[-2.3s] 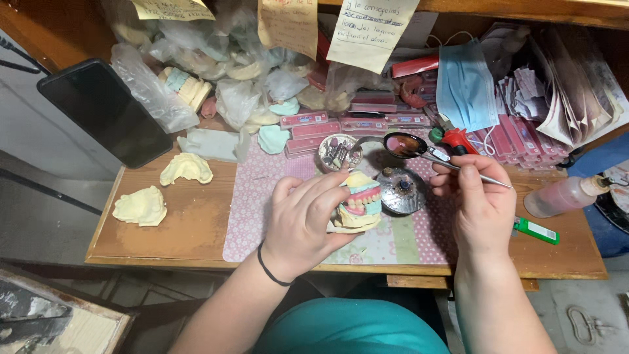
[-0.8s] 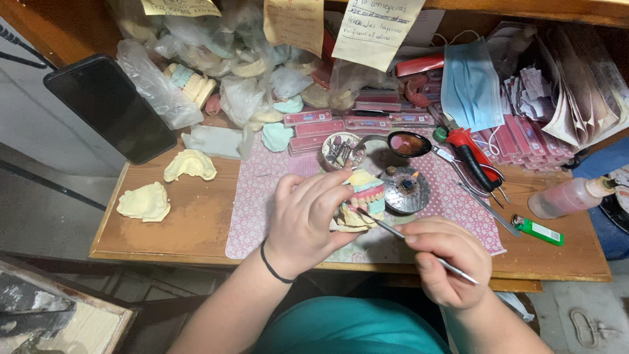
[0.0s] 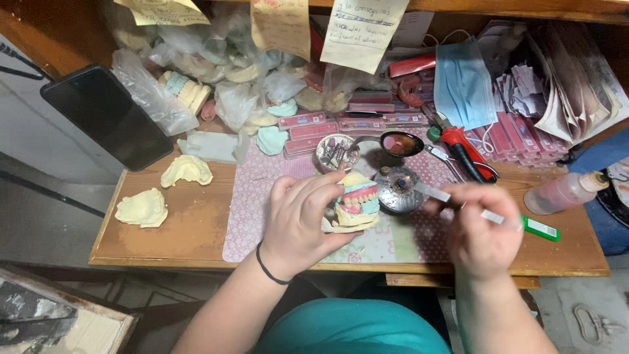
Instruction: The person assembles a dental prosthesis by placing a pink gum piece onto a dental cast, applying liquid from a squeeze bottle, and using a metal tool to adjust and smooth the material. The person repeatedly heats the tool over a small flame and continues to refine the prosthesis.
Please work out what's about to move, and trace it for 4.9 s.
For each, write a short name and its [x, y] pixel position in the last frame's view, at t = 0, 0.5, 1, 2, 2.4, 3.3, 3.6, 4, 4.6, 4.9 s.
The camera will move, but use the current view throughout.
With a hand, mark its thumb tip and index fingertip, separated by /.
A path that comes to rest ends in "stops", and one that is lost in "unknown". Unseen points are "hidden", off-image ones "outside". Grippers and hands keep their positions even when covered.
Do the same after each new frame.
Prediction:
dental cast with teeth and pink wax gums: [355, 203] [359, 206] [359, 213] [361, 220] [359, 222] [343, 224] [331, 218] [339, 218] stops
metal wax spatula: [456, 201] [478, 172] [412, 211] [410, 213] [416, 218] [418, 228] [444, 219] [456, 163] [449, 196] [410, 235]
left hand: [364, 228]/[337, 190] [368, 231]/[341, 194] [365, 247]/[336, 200] [365, 247]/[346, 198] [366, 252]/[352, 190] [348, 252]/[343, 194] [341, 251]/[323, 175] [345, 251]/[334, 183] [348, 248]/[330, 185] [341, 246]/[330, 185]
right hand: [467, 203]/[458, 197] [487, 172]/[479, 165] [377, 246]/[401, 226] [381, 247]/[404, 232] [380, 253]/[409, 238] [397, 257]/[408, 238] [442, 230]/[443, 203] [463, 161]/[453, 154] [465, 194]/[452, 189] [417, 240]/[405, 230]

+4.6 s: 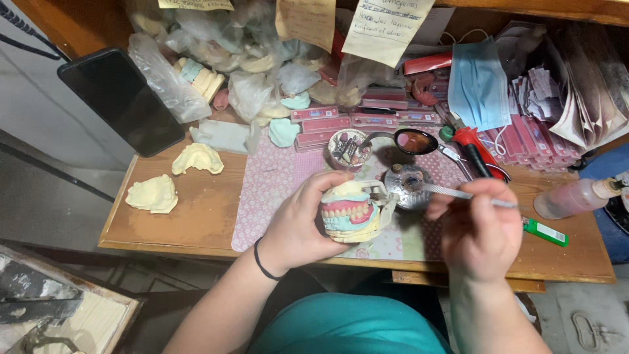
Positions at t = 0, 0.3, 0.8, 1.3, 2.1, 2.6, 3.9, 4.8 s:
metal wax spatula: [464, 196] [424, 232] [469, 230] [470, 161] [427, 229] [479, 158] [432, 218] [477, 157]
left hand: [359, 243]/[345, 179] [352, 241]/[344, 179] [358, 240]/[345, 178] [355, 241]/[343, 176] [354, 236]/[344, 177] [349, 238]/[343, 178] [338, 241]/[351, 183] [350, 236]/[345, 179]
right hand: [481, 194]/[467, 189] [432, 238]/[420, 227] [459, 227]/[453, 221] [477, 156]/[467, 154] [431, 235]/[422, 226] [484, 154]/[476, 151] [440, 219]/[436, 215] [492, 154]/[478, 152]

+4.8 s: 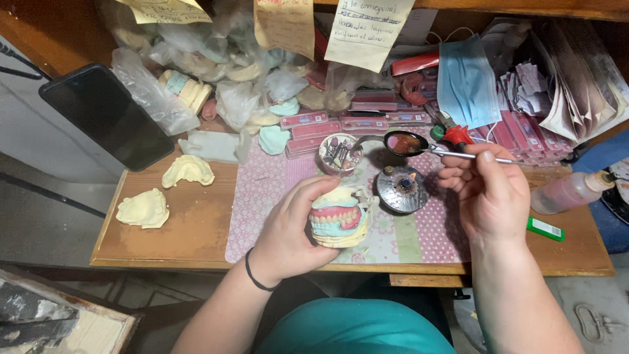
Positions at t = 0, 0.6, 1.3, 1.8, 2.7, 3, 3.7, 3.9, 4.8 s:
metal wax spatula: [468, 155] [430, 210] [428, 207] [428, 233] [485, 188] [420, 232] [479, 174] [482, 173] [380, 207]
left hand: [343, 241]/[335, 184] [336, 243]/[336, 185] [336, 245]/[335, 183] [343, 240]/[335, 188] [341, 237]/[328, 184] [341, 238]/[328, 184] [343, 240]/[327, 184] [343, 240]/[327, 185] [345, 250]/[322, 187]
right hand: [483, 152]/[468, 150] [440, 206]/[426, 205] [437, 205]/[424, 203] [431, 237]/[420, 229] [479, 184]/[473, 178] [430, 240]/[418, 228] [481, 171]/[477, 168] [485, 173]/[481, 170] [332, 251]/[369, 222]

